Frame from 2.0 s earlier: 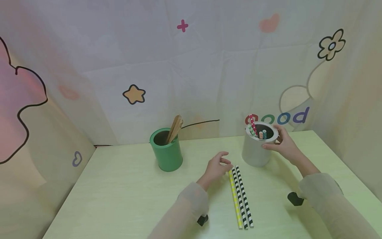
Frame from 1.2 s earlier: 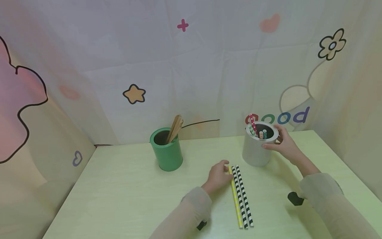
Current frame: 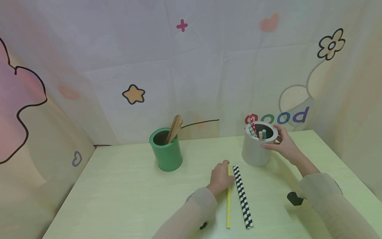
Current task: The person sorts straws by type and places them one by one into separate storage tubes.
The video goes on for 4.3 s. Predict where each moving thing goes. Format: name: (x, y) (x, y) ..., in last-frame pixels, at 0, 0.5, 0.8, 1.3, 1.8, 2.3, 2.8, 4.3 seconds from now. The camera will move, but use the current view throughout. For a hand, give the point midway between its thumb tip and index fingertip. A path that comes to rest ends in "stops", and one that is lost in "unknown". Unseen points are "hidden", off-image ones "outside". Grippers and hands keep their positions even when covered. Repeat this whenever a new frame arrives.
yellow paper straw: (229, 197) (225, 193) (226, 184) (225, 165) (225, 143) (225, 125) (229, 119) (253, 130)
left hand: (230, 166) (226, 163) (226, 156) (224, 139) (218, 121) (215, 110) (218, 108) (248, 122)

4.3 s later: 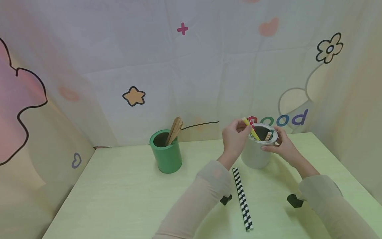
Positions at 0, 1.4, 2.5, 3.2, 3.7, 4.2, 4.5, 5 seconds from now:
black-and-white striped straw: (240, 200) (240, 200) (240, 200) (240, 200) (240, 200) (238, 199) (236, 199) (229, 198)
left hand: (248, 124) (242, 140) (236, 160) (238, 170) (237, 171) (236, 172) (235, 172) (232, 173)

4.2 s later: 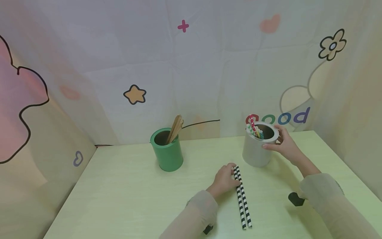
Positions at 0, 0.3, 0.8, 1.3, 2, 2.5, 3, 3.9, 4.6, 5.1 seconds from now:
black-and-white striped straw: (239, 197) (237, 198) (230, 196) (227, 195) (223, 188) (226, 182) (232, 165) (241, 125) (242, 119) (249, 125)
left hand: (237, 170) (236, 171) (233, 171) (231, 171) (227, 166) (229, 160) (231, 145) (234, 115) (234, 111) (243, 115)

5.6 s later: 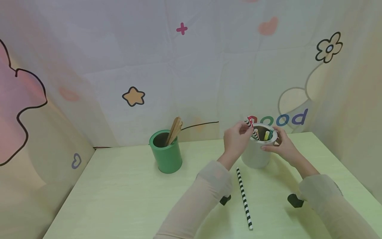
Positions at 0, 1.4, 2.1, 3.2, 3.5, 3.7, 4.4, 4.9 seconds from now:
black-and-white striped straw: (244, 199) (244, 199) (244, 199) (247, 199) (247, 199) (246, 198) (237, 197) (236, 197)
left hand: (249, 127) (238, 146) (239, 162) (242, 171) (243, 172) (241, 172) (237, 171) (237, 172)

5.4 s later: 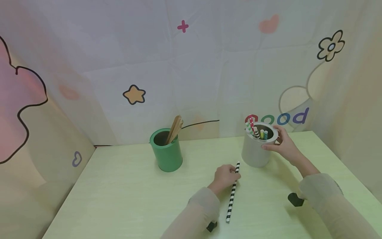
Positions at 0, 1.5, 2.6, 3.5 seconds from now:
black-and-white striped straw: (233, 192) (227, 118) (250, 124) (259, 132)
left hand: (237, 170) (219, 109) (243, 114) (251, 128)

